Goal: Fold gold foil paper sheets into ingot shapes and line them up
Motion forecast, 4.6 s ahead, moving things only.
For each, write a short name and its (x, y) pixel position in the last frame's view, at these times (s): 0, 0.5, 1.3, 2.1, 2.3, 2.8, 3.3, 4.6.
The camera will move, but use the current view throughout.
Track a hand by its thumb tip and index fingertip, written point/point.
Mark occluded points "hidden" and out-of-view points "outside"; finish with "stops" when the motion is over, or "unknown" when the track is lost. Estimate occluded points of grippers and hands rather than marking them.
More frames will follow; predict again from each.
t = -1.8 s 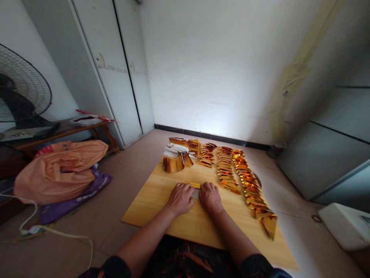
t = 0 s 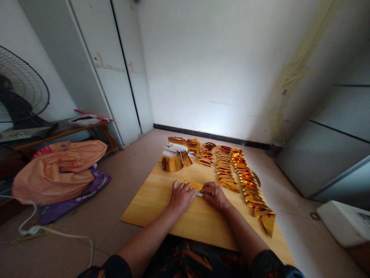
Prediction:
left hand: (194, 194)/(196, 191) (192, 194)/(194, 194) (191, 195)/(193, 195) (191, 195)/(195, 194) (191, 196)/(195, 195) (191, 197)/(195, 196) (192, 197)/(195, 196) (185, 197)/(193, 196)
right hand: (203, 195)/(200, 193) (202, 194)/(199, 193) (201, 191)/(199, 192) (200, 189)/(200, 190) (200, 189)/(200, 190) (201, 190)/(200, 190) (202, 187)/(200, 188) (198, 198)/(193, 197)

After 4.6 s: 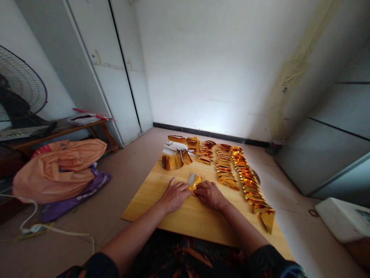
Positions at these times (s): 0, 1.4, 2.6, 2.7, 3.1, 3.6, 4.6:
left hand: (185, 194)/(193, 194) (190, 194)/(194, 195) (187, 195)/(191, 198) (186, 196)/(192, 195) (187, 195)/(194, 192) (188, 195)/(194, 194) (193, 194)/(193, 195)
right hand: (198, 195)/(193, 194) (197, 192)/(195, 193) (195, 186)/(196, 188) (195, 186)/(196, 188) (195, 185)/(196, 187) (195, 186)/(196, 187) (198, 185)/(195, 186)

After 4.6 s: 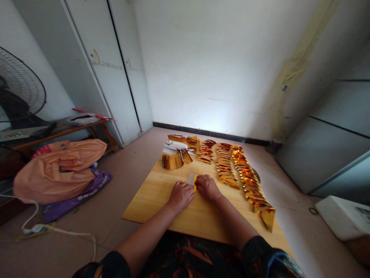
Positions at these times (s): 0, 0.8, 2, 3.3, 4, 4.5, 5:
left hand: (193, 193)/(193, 194) (188, 191)/(188, 191) (188, 191)/(189, 192) (191, 189)/(191, 190) (188, 190)/(190, 191) (184, 195)/(191, 194) (184, 195)/(189, 196)
right hand: (199, 184)/(196, 185) (193, 192)/(194, 195) (195, 197)/(193, 195) (196, 189)/(198, 191) (198, 189)/(196, 190) (196, 190)/(196, 190) (196, 186)/(197, 187)

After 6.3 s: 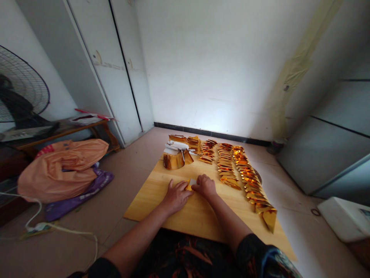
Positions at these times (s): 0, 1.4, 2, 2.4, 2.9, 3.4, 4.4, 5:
left hand: (187, 196)/(193, 193) (186, 188)/(188, 188) (186, 192)/(188, 188) (186, 192)/(189, 191) stops
right hand: (193, 186)/(198, 184) (192, 198)/(192, 200) (193, 198)/(191, 194) (191, 195)/(186, 197) (191, 195)/(188, 195) (191, 189)/(191, 191) (195, 190)/(193, 190) (198, 191)/(195, 187)

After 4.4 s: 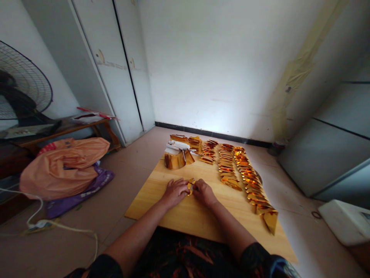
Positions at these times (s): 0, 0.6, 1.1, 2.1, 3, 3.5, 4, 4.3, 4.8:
gold foil paper sheet: (191, 186) (191, 186) (192, 185) (194, 182) (197, 183) stops
left hand: (185, 193)/(189, 194) (187, 193)/(189, 193) (190, 191)/(190, 188) (189, 188)/(192, 187) (193, 187)/(194, 188) (192, 184)/(195, 182) (192, 181)/(195, 174) stops
right hand: (195, 190)/(193, 190) (198, 191)/(196, 188) (196, 193)/(191, 192) (195, 189)/(196, 191) (200, 187)/(199, 189) (204, 185)/(201, 187) (204, 182)/(204, 183) stops

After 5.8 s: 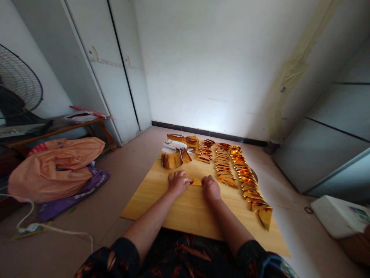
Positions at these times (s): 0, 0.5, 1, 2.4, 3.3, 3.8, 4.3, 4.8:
gold foil paper sheet: (196, 182) (191, 181) (189, 181) (193, 181) (188, 181) (191, 182) stops
right hand: (204, 182)/(202, 184) (195, 181)/(193, 181) (191, 182)/(194, 181) (201, 185)/(198, 183) (193, 178)/(191, 179) (196, 183)/(193, 182) (195, 183)/(193, 184) (196, 183)/(194, 181)

